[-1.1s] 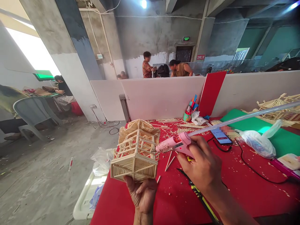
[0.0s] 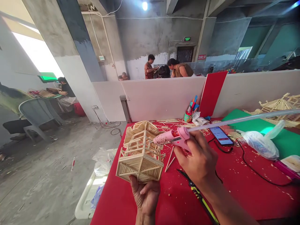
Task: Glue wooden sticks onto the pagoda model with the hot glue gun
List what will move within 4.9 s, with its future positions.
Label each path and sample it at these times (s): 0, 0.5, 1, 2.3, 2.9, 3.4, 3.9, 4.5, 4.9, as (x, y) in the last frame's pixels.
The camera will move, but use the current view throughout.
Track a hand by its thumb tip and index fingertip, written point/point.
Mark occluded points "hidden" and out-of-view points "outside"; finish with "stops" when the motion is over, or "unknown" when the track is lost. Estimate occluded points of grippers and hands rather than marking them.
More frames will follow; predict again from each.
wooden stick pagoda model: (141, 152) (142, 152) (142, 152) (142, 153) (136, 150) (136, 144) (144, 143) (134, 146) (122, 151)
pink hot glue gun: (175, 137) (176, 138) (177, 139) (185, 141) (203, 140) (230, 147) (257, 162) (225, 164) (206, 143)
left hand: (134, 176)/(136, 164) (134, 175)/(135, 162) (135, 175)/(136, 162) (136, 177)/(136, 169) (134, 178)/(132, 169) (139, 176)/(133, 166) (142, 183)/(139, 170) (135, 191)/(144, 170) (155, 163)/(164, 173)
right hand: (180, 142)/(180, 132) (183, 142)/(180, 133) (183, 144)/(181, 135) (185, 146)/(189, 143) (197, 149)/(209, 157) (226, 155)/(237, 163) (249, 171)/(252, 172) (214, 176)/(219, 175) (198, 152)/(210, 156)

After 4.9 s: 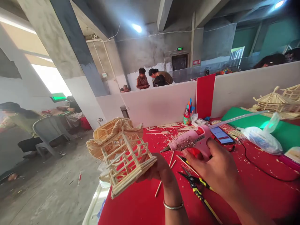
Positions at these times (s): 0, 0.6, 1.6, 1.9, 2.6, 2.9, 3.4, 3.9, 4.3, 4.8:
wooden stick pagoda model: (121, 153) (120, 159) (120, 148) (136, 151) (140, 155) (142, 153) (142, 152) (142, 156) (143, 156) (140, 153)
pink hot glue gun: (192, 139) (169, 139) hidden hidden (205, 159) (198, 159) (186, 161) (195, 159) (193, 161) (216, 155)
left hand: (151, 163)/(160, 172) (146, 165)/(152, 172) (137, 178)/(137, 176) (150, 177)/(152, 176) (155, 178)/(156, 177) (152, 177)/(155, 181) (145, 180)/(150, 190) (154, 180)/(155, 186) (156, 181)/(156, 185) (150, 176)/(152, 180)
right hand: (186, 148)/(197, 151) (170, 145)/(174, 135) unknown

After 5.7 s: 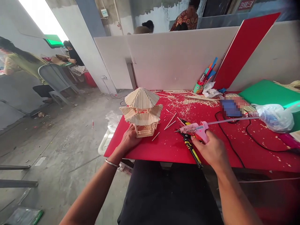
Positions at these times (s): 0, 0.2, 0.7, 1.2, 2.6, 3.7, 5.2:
pink hot glue gun: (195, 129) (192, 129) (194, 131) (195, 135) (175, 133) (176, 135) (160, 133)
short wooden stick: (156, 136) (156, 136) (156, 136) (158, 137) (153, 140) (154, 142) (143, 144)
left hand: (144, 133)/(147, 128) (144, 135)/(146, 125) (138, 137)/(139, 137) (151, 141)/(154, 143) (152, 136)/(151, 139) (150, 133)/(149, 135) (149, 142)/(149, 143)
right hand: (192, 137)/(200, 139) (191, 137)/(198, 139) (190, 138)/(197, 140) (192, 143)/(199, 145) (174, 141)/(179, 135) (174, 142)/(181, 137) (162, 139)/(165, 131)

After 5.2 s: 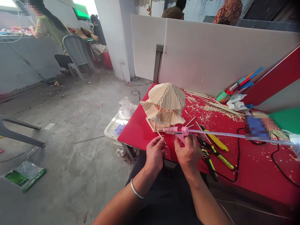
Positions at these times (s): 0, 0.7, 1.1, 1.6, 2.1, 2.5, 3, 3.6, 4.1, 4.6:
pink hot glue gun: (178, 131) (177, 131) (178, 131) (178, 131) (178, 131) (178, 131) (178, 131) (178, 131) (179, 131) (184, 132)
short wooden stick: (161, 137) (162, 137) (162, 138) (163, 137) (163, 137) (163, 137) (164, 137) (164, 137) (165, 135) (165, 133)
left hand: (167, 138)/(165, 139) (167, 138)/(165, 138) (167, 138)/(165, 138) (168, 138)/(165, 138) (168, 138)/(165, 140) (168, 137)/(164, 139) (168, 137)/(165, 140) (168, 136)/(166, 139) (169, 134)/(166, 137) (169, 132)/(166, 135)

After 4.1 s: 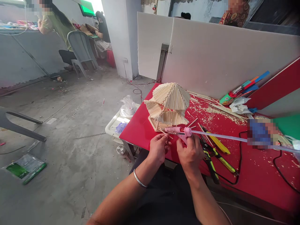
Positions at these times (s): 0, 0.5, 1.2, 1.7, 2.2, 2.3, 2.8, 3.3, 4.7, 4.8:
pink hot glue gun: (181, 131) (186, 132) (189, 133) (190, 133) (191, 133) (192, 133) (191, 133) (192, 134) (189, 133) (190, 133)
left hand: (171, 134)/(167, 137) (171, 131)/(168, 135) (170, 130)/(167, 133) (169, 129)/(167, 132) (167, 129)/(167, 131) (167, 129)/(167, 131) (168, 129)/(168, 131) (167, 129)/(167, 131) stops
right hand: (182, 138)/(186, 132) (187, 139)/(192, 132) (191, 140)/(196, 133) (192, 140)/(196, 133) (191, 140)/(197, 133) (191, 140)/(198, 134) (192, 140)/(197, 135) (192, 140)/(198, 136) (190, 140)/(195, 135) (190, 139)/(195, 135)

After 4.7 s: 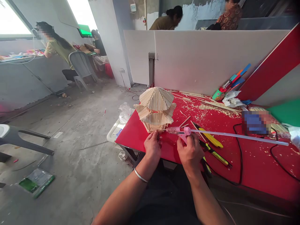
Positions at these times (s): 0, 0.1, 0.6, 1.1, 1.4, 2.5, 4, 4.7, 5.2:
pink hot glue gun: (180, 131) (180, 131) (179, 131) (181, 131) (185, 131) (217, 135) stops
left hand: (159, 128)/(158, 132) (160, 128)/(158, 132) (159, 129)/(158, 132) (159, 128)/(158, 132) (159, 128)/(158, 132) (159, 128)/(158, 132) (152, 131)/(150, 128) stops
right hand: (182, 138)/(186, 133) (182, 138)/(186, 133) (181, 138)/(185, 134) (182, 137)/(187, 133) (184, 137)/(192, 133) (170, 135)/(168, 136) (165, 130)/(163, 128) stops

